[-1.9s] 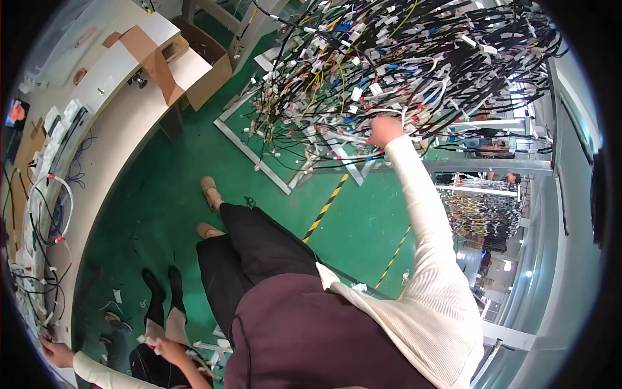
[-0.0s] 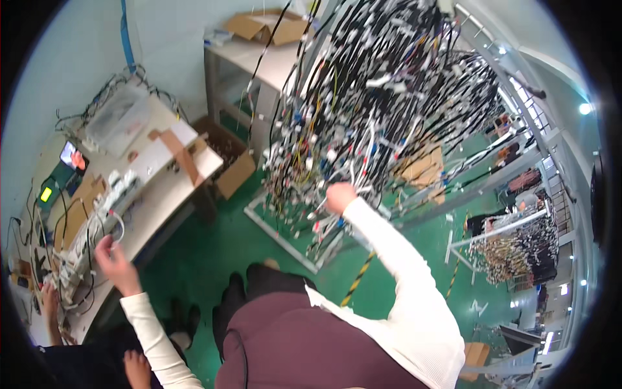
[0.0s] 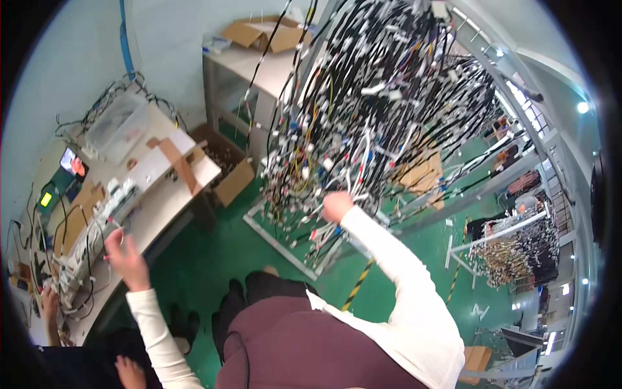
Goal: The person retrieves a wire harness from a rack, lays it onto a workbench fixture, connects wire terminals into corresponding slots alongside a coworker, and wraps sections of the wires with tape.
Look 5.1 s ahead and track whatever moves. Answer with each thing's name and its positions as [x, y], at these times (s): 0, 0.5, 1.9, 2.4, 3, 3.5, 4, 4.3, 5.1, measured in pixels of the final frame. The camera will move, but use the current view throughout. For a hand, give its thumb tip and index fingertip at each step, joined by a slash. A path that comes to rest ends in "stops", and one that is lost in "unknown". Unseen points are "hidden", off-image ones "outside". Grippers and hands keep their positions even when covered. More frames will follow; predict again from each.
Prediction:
black wire harness with white loop: [89, 238] [89, 238] [89, 238] [89, 238] [89, 238] [89, 238] [89, 238] [89, 238] [89, 256]
black wire harness with white connector: [294, 63] [294, 63] [302, 6] [316, 58] [314, 50] [312, 41] [310, 65] [309, 60] [322, 60]
left hand: [120, 241]/[114, 236] [368, 45]/[368, 41] [296, 8]/[309, 21] [213, 194]/[210, 194] [123, 244]/[123, 242] [126, 250]/[127, 247] [66, 276]/[59, 282] [47, 302]/[48, 302] [50, 288]/[54, 286]
right hand: [327, 213]/[333, 208] [341, 228]/[344, 228] outside [350, 41]/[346, 39] [363, 57]/[363, 53] [348, 71]/[350, 75] [359, 58]/[360, 57] [352, 62]/[355, 63] [367, 61]/[373, 58]

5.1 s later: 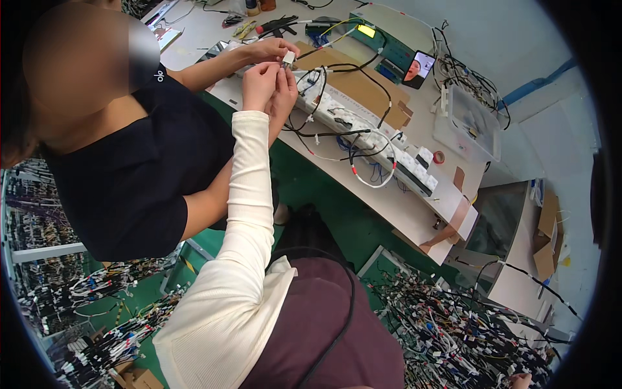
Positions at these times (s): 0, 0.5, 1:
left hand: [276, 64]/[279, 68] [292, 54]/[294, 58] [270, 54]/[274, 55]

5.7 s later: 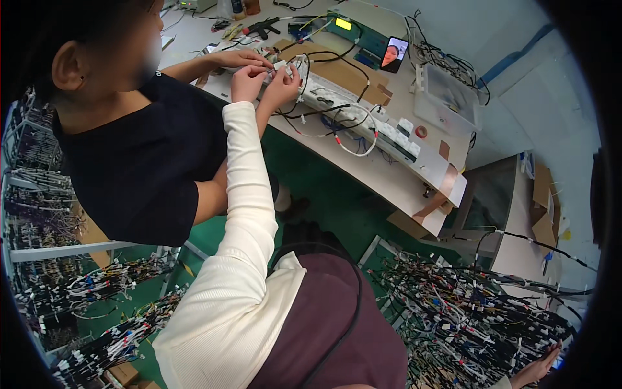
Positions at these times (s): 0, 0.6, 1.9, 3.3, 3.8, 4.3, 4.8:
red tape roll: [421, 131] [421, 131] [393, 77] [323, 57] [292, 52] [297, 48] [312, 56]
black wire harness with white loop: [326, 105] [324, 104] [334, 96] [324, 77] [312, 82] [312, 73] [318, 78]
left hand: [259, 72]/[260, 68] [264, 60]/[262, 60] [265, 61]/[264, 64] [309, 57]/[305, 56] [280, 56]/[277, 62] [283, 49]/[282, 48] [297, 55]/[293, 58]

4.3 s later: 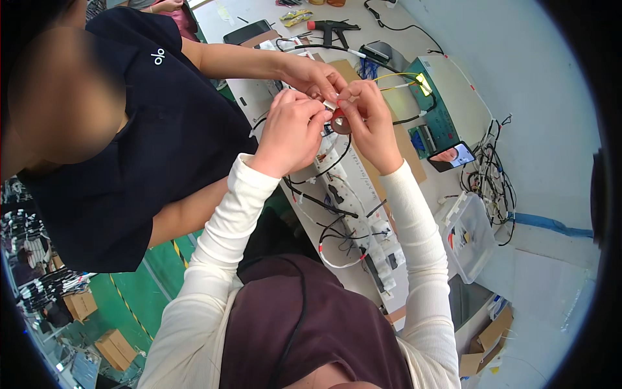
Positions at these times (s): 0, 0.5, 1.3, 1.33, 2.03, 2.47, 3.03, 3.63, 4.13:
red tape roll: [341, 122] [350, 148] [352, 172] [351, 172] [349, 152] [359, 178] [363, 177] [351, 177] [347, 181]
black wire harness with white loop: [335, 173] [336, 189] [342, 207] [342, 208] [355, 213] [354, 222] [348, 202] [354, 213] [353, 215]
left hand: [321, 117]/[321, 112] [331, 141]/[325, 140] [349, 155]/[332, 158] [351, 154]/[333, 158] [351, 175]/[331, 180] [343, 168]/[333, 167] [331, 147]/[337, 137] [338, 165]/[346, 156] [334, 168]/[343, 159]
right hand: [344, 104]/[343, 98] [341, 127]/[344, 114] [366, 166]/[373, 143] [363, 170]/[372, 146] [368, 166]/[382, 117] [383, 189]/[384, 160] [358, 305]/[372, 304] [370, 312]/[374, 308] [379, 290]/[384, 291]

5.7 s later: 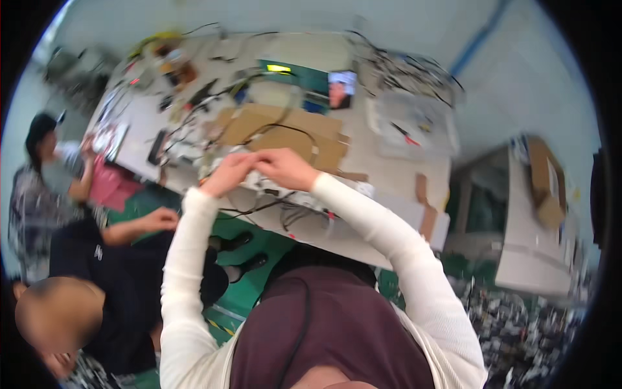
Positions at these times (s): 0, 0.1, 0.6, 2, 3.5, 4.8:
black wire harness with white loop: [272, 190] [286, 178] [271, 188] [279, 258] [298, 180] [237, 255]
left hand: [265, 150]/[267, 160] [246, 160]/[247, 176] [198, 128]/[206, 152] unknown
right hand: [258, 160]/[256, 159] [252, 170]/[250, 174] [272, 127]/[272, 132] [284, 205]/[277, 198] [281, 289]/[288, 283] [286, 275]/[276, 269]

